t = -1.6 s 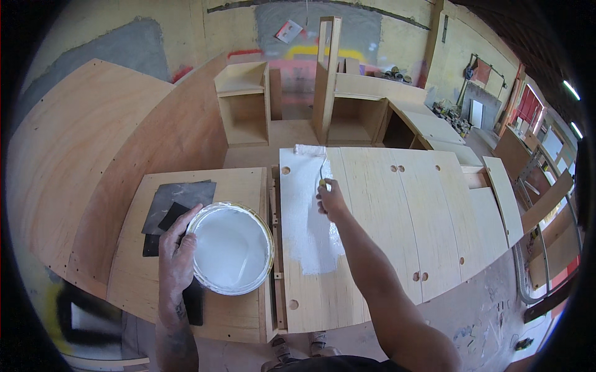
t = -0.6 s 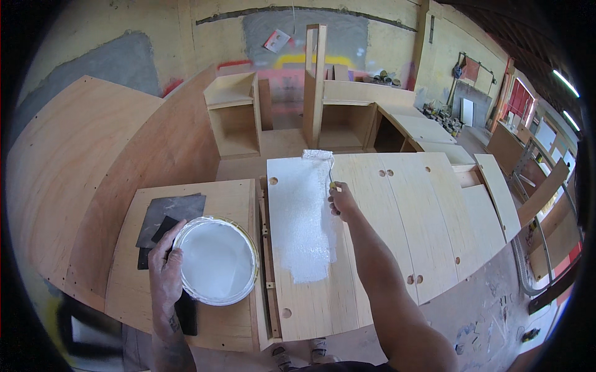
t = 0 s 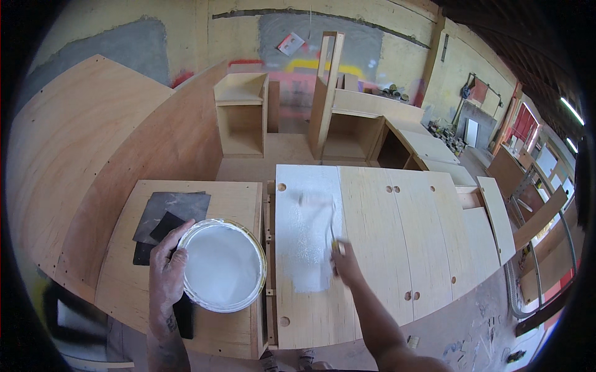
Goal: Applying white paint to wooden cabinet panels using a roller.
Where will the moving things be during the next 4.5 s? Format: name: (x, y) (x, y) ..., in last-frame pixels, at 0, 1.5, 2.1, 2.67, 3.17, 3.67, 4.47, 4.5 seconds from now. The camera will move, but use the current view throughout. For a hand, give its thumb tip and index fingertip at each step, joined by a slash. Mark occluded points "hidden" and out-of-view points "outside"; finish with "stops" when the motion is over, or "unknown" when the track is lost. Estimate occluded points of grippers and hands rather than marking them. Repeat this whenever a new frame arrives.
small paint roller with yellow handle: (332, 221) (330, 294) (313, 320) (312, 345) (311, 346) (306, 288) outside (332, 371)
left hand: (187, 252)/(192, 224) (180, 235)/(193, 210) (199, 238)/(208, 214) (196, 231)/(205, 211) (202, 222)/(212, 207) (198, 220)/(210, 203) stops
right hand: (333, 251)/(336, 243) (332, 329)/(336, 319) (314, 355)/(320, 343) outside/(317, 362) outside/(315, 364) (311, 320)/(318, 311) outside outside

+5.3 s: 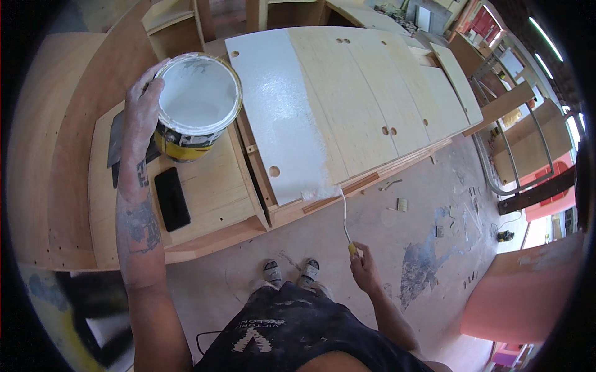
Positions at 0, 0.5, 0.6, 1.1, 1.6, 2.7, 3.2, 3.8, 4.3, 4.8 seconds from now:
yellow and black paint can: (196, 105) (192, 98) (189, 99) (177, 103) (182, 106) (175, 112) (197, 97) (189, 104) (182, 106) (182, 104)
small paint roller with yellow handle: (345, 219) (336, 138) (323, 101) (336, 158) (377, 190) (308, 177) (384, 179) (311, 60) (298, 58) (301, 97)
left hand: (160, 79)/(169, 63) (152, 81)/(164, 66) (148, 85)/(160, 68) (141, 86)/(151, 74) (139, 84)/(149, 75) (144, 110)/(150, 101) (160, 75)/(168, 65) (149, 97)/(157, 78) (145, 82)/(147, 85) (149, 83)/(149, 82)
right hand: (353, 257)/(355, 247) (347, 167)/(352, 156) (332, 124)/(336, 118) (351, 188)/(352, 178) (401, 219)/(399, 210) (349, 174)/(343, 165) (401, 215)/(399, 206) (318, 77)/(320, 71) (307, 77)/(309, 70) (315, 124)/(317, 117)

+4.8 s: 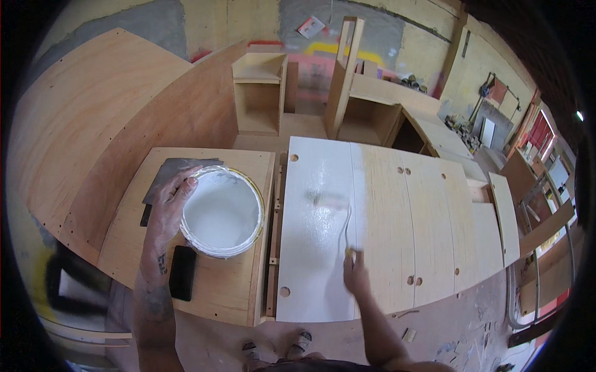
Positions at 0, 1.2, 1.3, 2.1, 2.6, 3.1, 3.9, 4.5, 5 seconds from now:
yellow and black paint can: (221, 211) (225, 212) (219, 213) (240, 236) (242, 239) (249, 235) (251, 235) (254, 233) (255, 228)
small paint roller with yellow handle: (346, 225) (319, 157) (318, 172) (349, 253) (283, 247) (290, 245) (292, 249) (286, 240) (294, 233)
left hand: (194, 179)/(199, 171) (201, 183)/(206, 173) (195, 181)/(198, 172) (232, 203)/(250, 192) (237, 201)/(255, 191) (246, 198)/(263, 188) (252, 199)/(268, 187) (241, 199)/(257, 185) (237, 186)/(255, 176)
right hand: (348, 258)/(353, 250) (319, 175)/(324, 169) (321, 192)/(327, 185) (397, 334)/(403, 307) (318, 254)/(306, 240) (332, 249)/(321, 231) (334, 252)/(325, 237) (302, 250)/(309, 236) (310, 237)/(306, 221)

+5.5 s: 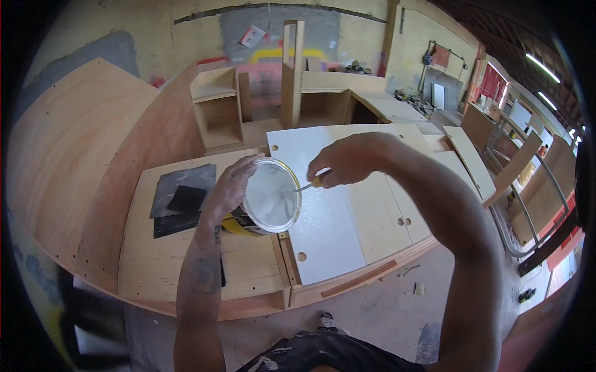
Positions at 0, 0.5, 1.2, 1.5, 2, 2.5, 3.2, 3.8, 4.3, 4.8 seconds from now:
yellow and black paint can: (264, 197) (258, 193) (253, 195) (255, 192) (249, 190) (247, 192) (244, 193) (257, 186) (253, 187) (256, 182)
small paint roller with yellow handle: (300, 190) (305, 184) (293, 211) (368, 211) (378, 220) (344, 141) (359, 198) (354, 168) (379, 212) (358, 148)
left hand: (253, 168)/(261, 159) (248, 161)/(257, 153) (238, 163)/(248, 155) (239, 158)/(248, 153) (226, 158)/(232, 153) (213, 158)/(224, 155) (218, 165)/(225, 160) (234, 158)/(240, 153) stops
right hand: (326, 182)/(316, 176) (347, 176)/(331, 171) (348, 228)/(332, 235) (395, 251)/(382, 248) (386, 246)/(387, 238) (349, 155)/(346, 154) (372, 220)/(371, 214) (365, 183)/(363, 175) (391, 235)/(390, 227) (367, 160)/(363, 157)

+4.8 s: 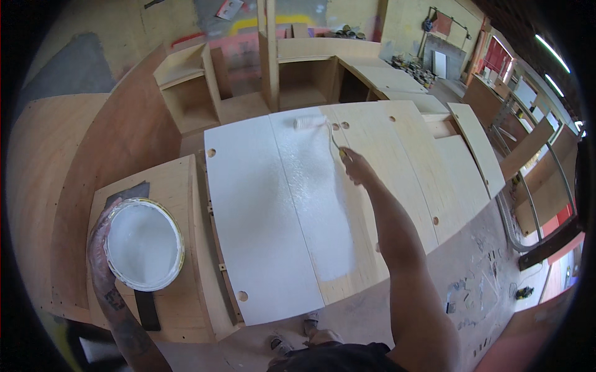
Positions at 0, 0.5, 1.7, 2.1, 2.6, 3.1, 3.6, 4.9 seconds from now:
small paint roller with yellow handle: (331, 138) (376, 246) (341, 119) (378, 216) (370, 198) (354, 164) (405, 298) (408, 253)
left hand: (106, 228)/(122, 205) (121, 263)/(137, 236) (99, 234)/(114, 204) (101, 211)/(120, 182) (106, 189)/(123, 161) (128, 210)/(141, 185) (135, 223)/(148, 189) (132, 261)/(119, 224)
right hand: (341, 155)/(338, 149) (387, 279)/(387, 266) (355, 138)/(352, 133) (392, 245)/(391, 234) (381, 225)/(379, 214) (369, 190)/(365, 182) (411, 330)/(413, 318) (433, 251)/(434, 247)

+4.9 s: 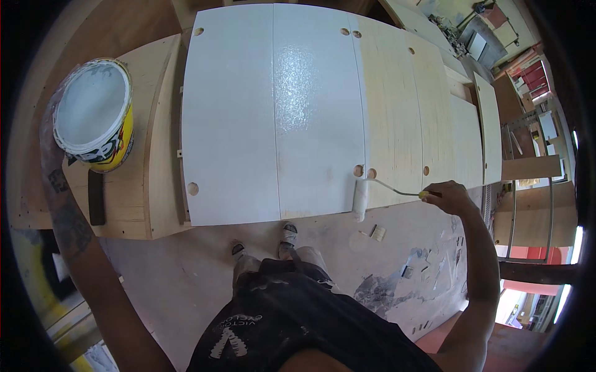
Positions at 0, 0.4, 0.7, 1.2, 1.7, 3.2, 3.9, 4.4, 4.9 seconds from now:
yellow and black paint can: (94, 115) (93, 115) (97, 112) (92, 116) (95, 115) (96, 125) (92, 111) (96, 116) (133, 105)
small paint roller with yellow handle: (389, 189) (338, 185) (332, 187) (368, 203) (313, 153) (368, 242) (373, 54) (368, 32) (384, 45)
left hand: (74, 133)/(70, 91) (75, 123)/(72, 92) (80, 115)/(76, 85) (69, 115)/(71, 81) (58, 103)/(75, 75) (80, 100)/(98, 65) (46, 113)/(73, 76) (60, 100)/(76, 82) (74, 102)/(88, 84)
right hand: (417, 198)/(419, 194) (379, 193)/(383, 188) (373, 193)/(377, 189) (401, 233)/(404, 234) (315, 190)/(311, 195) (363, 282)/(354, 282) (379, 78)/(374, 89) (374, 47)/(370, 57) (373, 50)/(370, 61)

